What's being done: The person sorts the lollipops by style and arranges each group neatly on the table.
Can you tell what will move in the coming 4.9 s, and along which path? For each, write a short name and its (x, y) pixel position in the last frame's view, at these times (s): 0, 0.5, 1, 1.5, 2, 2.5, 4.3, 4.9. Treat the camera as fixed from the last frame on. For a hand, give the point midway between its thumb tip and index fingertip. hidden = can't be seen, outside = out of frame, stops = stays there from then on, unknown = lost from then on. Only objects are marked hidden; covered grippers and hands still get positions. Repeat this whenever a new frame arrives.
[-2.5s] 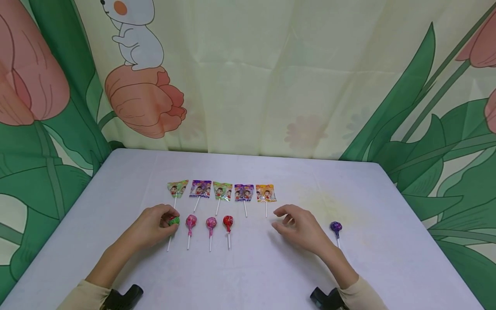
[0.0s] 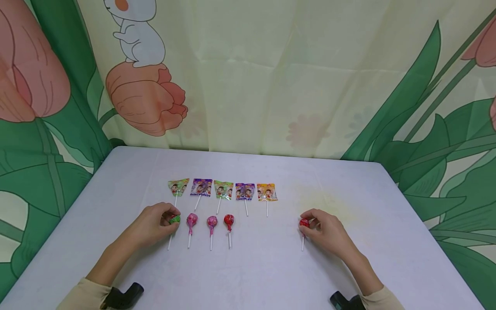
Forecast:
red round lollipop: (304, 226) (301, 225) (294, 224) (287, 222) (278, 220) (272, 219) (248, 224) (247, 224)
right hand: (304, 225) (302, 224) (294, 223) (286, 221) (278, 219) (271, 218) (246, 222) (252, 220)

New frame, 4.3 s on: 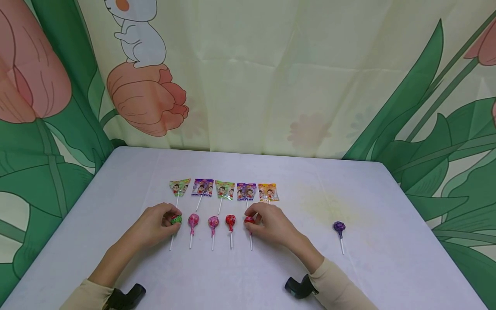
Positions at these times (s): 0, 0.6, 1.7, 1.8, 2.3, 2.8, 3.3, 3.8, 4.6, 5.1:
right hand: (248, 223) (254, 221) (272, 224) (274, 224) (280, 224) (286, 224) (293, 226) (296, 223) (308, 221) (321, 222)

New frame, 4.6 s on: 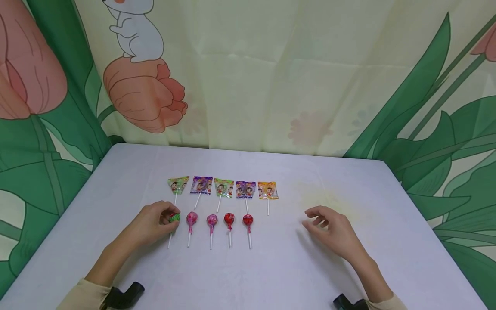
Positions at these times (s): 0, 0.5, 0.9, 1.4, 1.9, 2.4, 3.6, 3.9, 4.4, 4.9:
purple round lollipop: (340, 228) (340, 228) (340, 228) (340, 228) (339, 227) (339, 227) (328, 226) (323, 226) (313, 224) (303, 224)
right hand: (308, 220) (321, 221) (331, 220) (340, 222) (341, 226) (340, 228) (329, 227) (324, 226) (314, 225) (304, 223)

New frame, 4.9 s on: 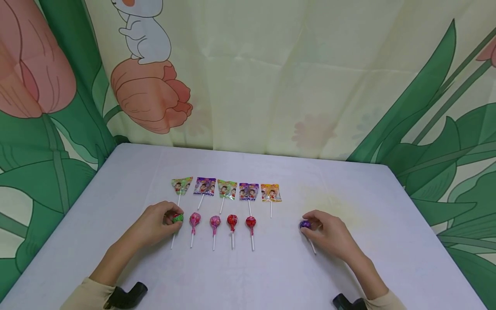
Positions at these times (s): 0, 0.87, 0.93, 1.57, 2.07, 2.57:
purple round lollipop: (305, 226) (290, 225) (289, 225) (281, 224) (277, 223) hidden
right hand: (306, 226) (290, 225) (288, 225) (281, 225) (276, 224) unknown

